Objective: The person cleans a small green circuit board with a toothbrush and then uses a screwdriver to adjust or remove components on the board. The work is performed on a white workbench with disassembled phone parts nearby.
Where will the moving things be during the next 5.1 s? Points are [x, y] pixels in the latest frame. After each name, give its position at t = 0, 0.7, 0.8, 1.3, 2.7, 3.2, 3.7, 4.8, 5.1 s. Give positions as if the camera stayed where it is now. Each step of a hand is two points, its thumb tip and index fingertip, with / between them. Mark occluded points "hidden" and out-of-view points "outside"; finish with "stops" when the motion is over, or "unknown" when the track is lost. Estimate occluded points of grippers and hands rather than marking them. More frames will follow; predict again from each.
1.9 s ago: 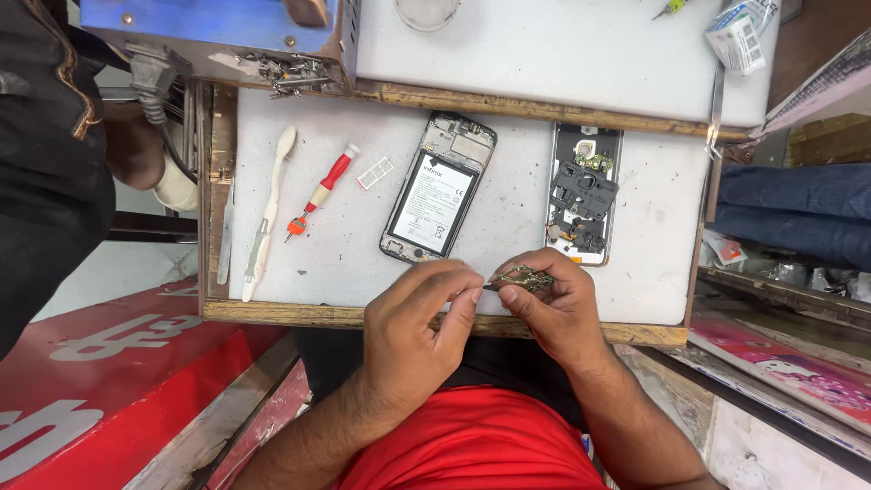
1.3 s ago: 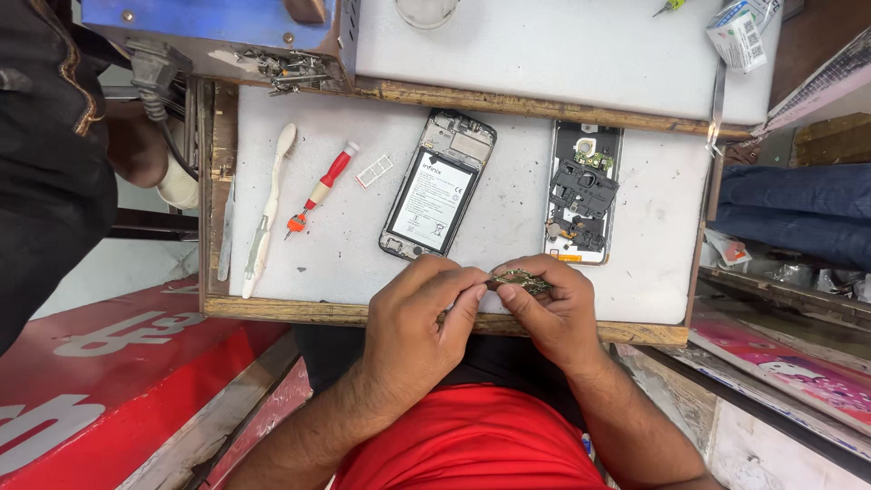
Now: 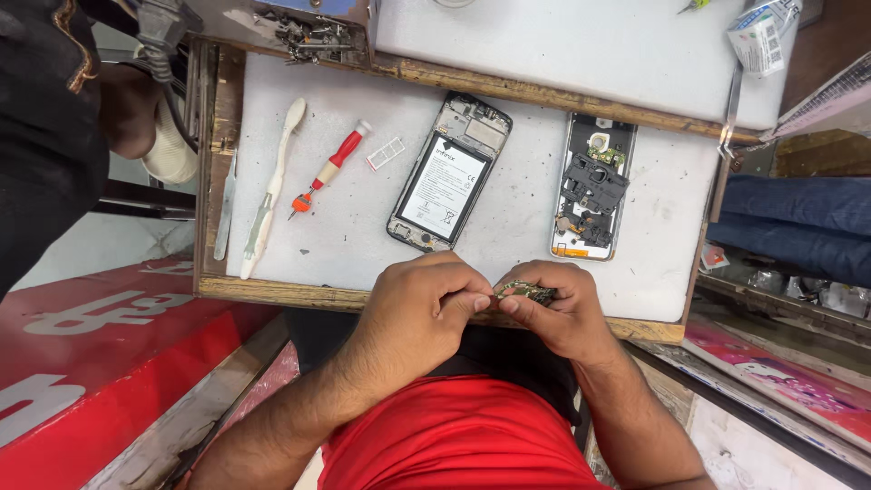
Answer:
small green circuit board: [524, 293] [527, 296] [527, 295] [537, 287] [544, 297] [537, 283] [534, 286] stops
left hand: [486, 297]/[484, 296] [489, 305]/[490, 299] [488, 305]/[489, 299] [495, 296]/[495, 282] [492, 306]/[513, 299] [499, 298]/[492, 285] [500, 299]/[494, 286] [493, 294]/[486, 293] [495, 302]/[487, 308]
right hand: [507, 302]/[503, 297] [511, 308]/[507, 302] [511, 307]/[509, 302] [524, 292]/[522, 281] [527, 307]/[521, 299] [532, 291]/[524, 281] [521, 292]/[518, 280] [517, 299]/[530, 280] [520, 303]/[529, 286]

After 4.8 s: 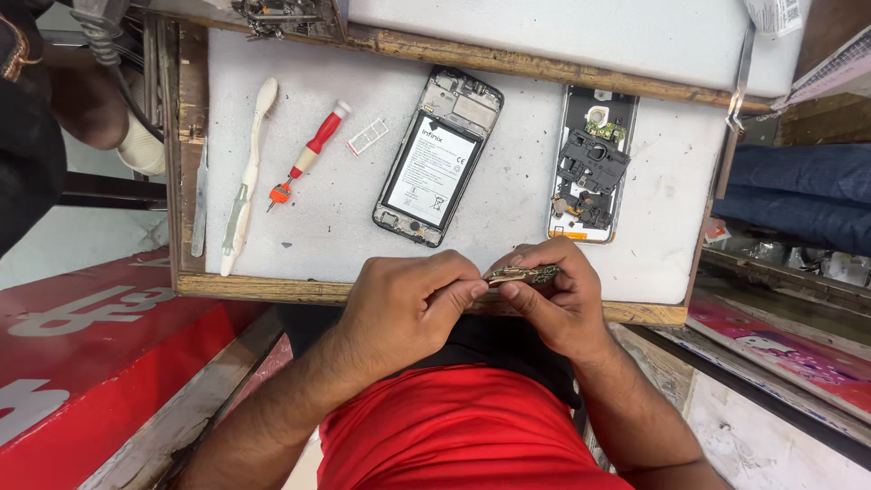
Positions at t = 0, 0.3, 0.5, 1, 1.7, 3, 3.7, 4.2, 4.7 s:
small green circuit board: [524, 275] [524, 279] [521, 281] [519, 287] [523, 281] [559, 290] [549, 287] [540, 287] [543, 280]
left hand: [482, 285]/[474, 283] [484, 293]/[476, 299] [484, 296]/[468, 299] [479, 298]/[472, 292] [486, 302]/[473, 293] [469, 310]/[471, 295] [495, 308]/[492, 293] [475, 298]/[487, 271] [483, 283]/[486, 278]
right hand: [508, 288]/[521, 268] [511, 292]/[520, 273] [511, 292]/[519, 276] [507, 298]/[514, 281] [511, 296]/[518, 274] [541, 300]/[562, 277] [535, 299]/[563, 270] [526, 287]/[532, 277] [531, 283]/[538, 274]

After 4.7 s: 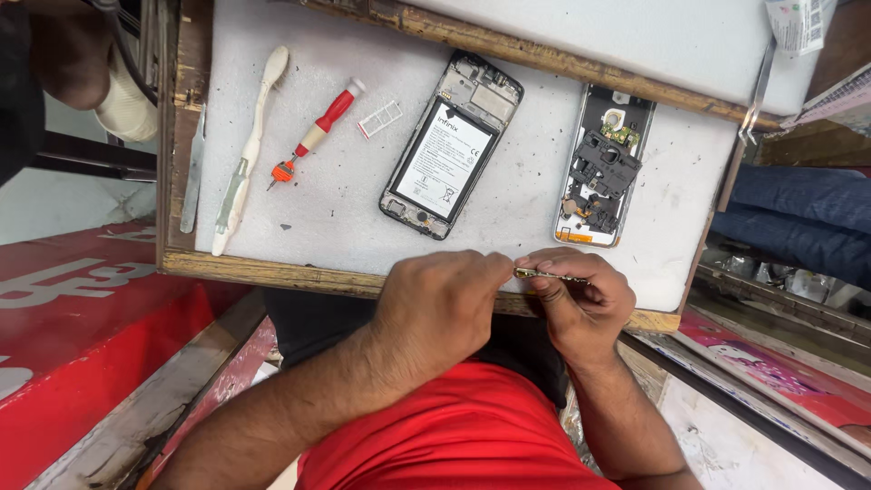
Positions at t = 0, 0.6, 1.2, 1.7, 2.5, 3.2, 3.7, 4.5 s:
small green circuit board: [551, 275] [552, 272] [567, 262] [569, 277] [522, 253] [508, 256] [505, 253] [553, 276]
left hand: [494, 274]/[498, 270] [491, 274]/[494, 274] [509, 275]/[501, 273] [503, 297]/[517, 273] [468, 257]/[476, 234] [463, 264]/[465, 251] [469, 268]/[464, 249] [477, 297]/[479, 279]
right hand: [538, 277]/[546, 268] [540, 278]/[549, 267] [557, 270]/[566, 250] [559, 284]/[578, 266] [506, 257]/[508, 241] [510, 255]/[497, 245] [511, 257]/[496, 244] [550, 293]/[553, 250]

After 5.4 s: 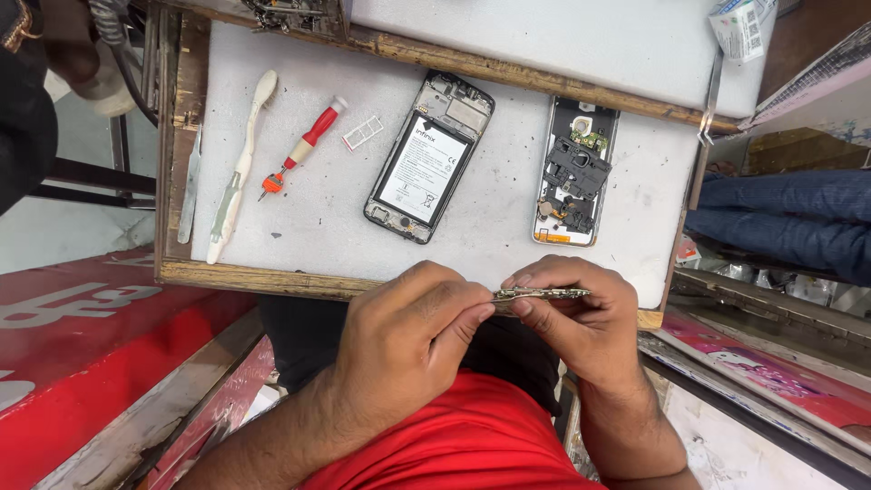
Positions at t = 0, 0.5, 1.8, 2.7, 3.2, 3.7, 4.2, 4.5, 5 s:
small green circuit board: [542, 293] [545, 275] [530, 276] [511, 243] [524, 240] [500, 250] [497, 254] [511, 234] [533, 229]
small flat grey blade: [495, 301] [497, 294] hidden [365, 191] stops
slim metal tweezers: [191, 191] [191, 191] [191, 191] [191, 191] [187, 175] [185, 161] [182, 148] [195, 135] [483, 256]
left hand: [487, 309]/[483, 294] [479, 308]/[477, 289] [464, 281]/[461, 266] [170, 169]/[161, 157] [359, 101]/[353, 78] [642, 112]/[679, 93] [180, 180]/[159, 164] [187, 165]/[175, 165] [429, 282]/[448, 251]
right hand: [520, 304]/[526, 285] [549, 286]/[548, 241] [524, 284]/[540, 264] [512, 249]/[522, 205] [530, 244]/[530, 196] [510, 255]/[512, 211] [505, 256]/[503, 214] [522, 238]/[522, 191] [531, 238]/[544, 203]

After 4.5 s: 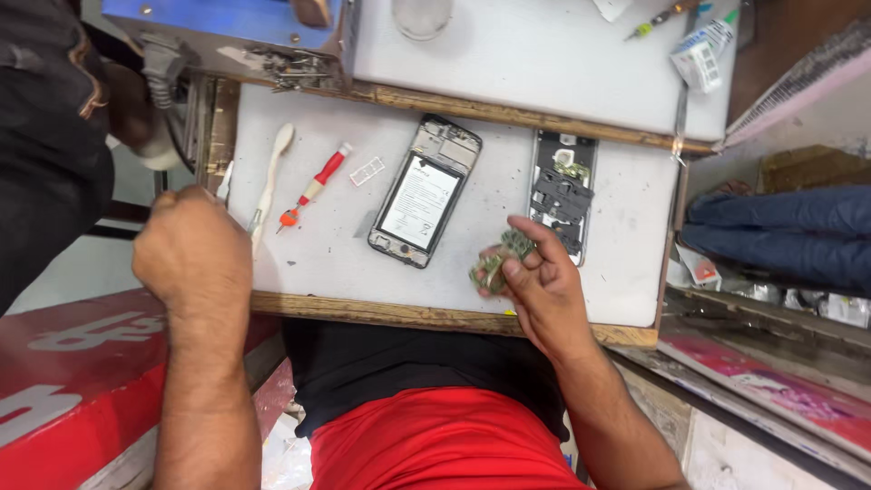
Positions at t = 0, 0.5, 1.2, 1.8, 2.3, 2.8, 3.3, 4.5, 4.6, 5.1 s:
small green circuit board: [501, 261] [520, 256] [525, 259] [530, 254] [525, 259] [523, 266] [526, 271] [529, 254] [529, 260] [517, 302]
slim metal tweezers: [225, 184] [471, 277] [498, 265] [503, 264] [496, 266] hidden hidden [468, 272] [469, 272] [470, 286]
left hand: [216, 209]/[206, 209] [423, 304]/[439, 276] [482, 287]/[483, 269] [490, 289]/[490, 266] [480, 288]/[475, 280] [484, 297]/[470, 295] [488, 299]/[477, 291] [489, 278]/[495, 260] [492, 280]/[492, 263] [482, 291]/[486, 276]
right hand: [510, 264]/[510, 222] [518, 264]/[529, 233] [524, 265]/[539, 242] [529, 261]/[539, 242] [524, 267]/[538, 241] [522, 273]/[529, 254] [524, 276]/[531, 257] [530, 262]/[535, 240] [528, 269]/[536, 250] [518, 304]/[533, 305]

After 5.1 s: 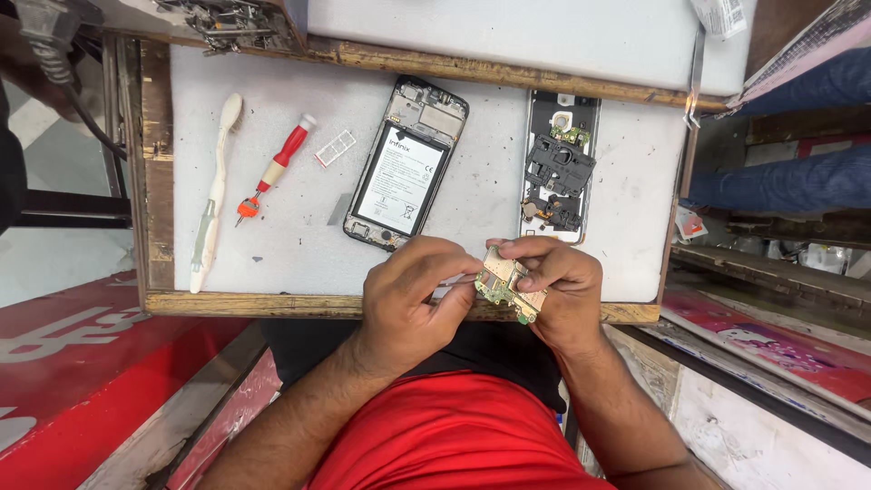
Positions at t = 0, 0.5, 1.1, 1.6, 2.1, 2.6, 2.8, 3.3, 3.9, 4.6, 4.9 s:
small green circuit board: [510, 284] [518, 246] [501, 252] [494, 258] [494, 264] [493, 266] [494, 266] [500, 268] [497, 266] [501, 270] [506, 273]
slim metal tweezers: [453, 283] [448, 257] [462, 266] [468, 269] [474, 271] [475, 277] [476, 277] [486, 281] [477, 276] [487, 281] [493, 284]
left hand: [470, 278]/[473, 263] [460, 258]/[460, 241] [453, 285]/[444, 274] [461, 287]/[444, 284] [467, 283]/[451, 284] [466, 284]/[451, 288] [464, 283]/[450, 290] [470, 285]/[470, 282] [457, 291]/[450, 293] [477, 288]/[467, 291] [477, 289]/[479, 283]
right hand: [511, 287]/[528, 288] [525, 253]/[520, 232] [512, 256]/[505, 223] [504, 261]/[496, 218] [503, 262]/[493, 221] [504, 262]/[493, 225] [505, 263]/[495, 228] [513, 262]/[500, 229] [507, 264]/[497, 229] [514, 266]/[503, 233] [521, 267]/[508, 233]

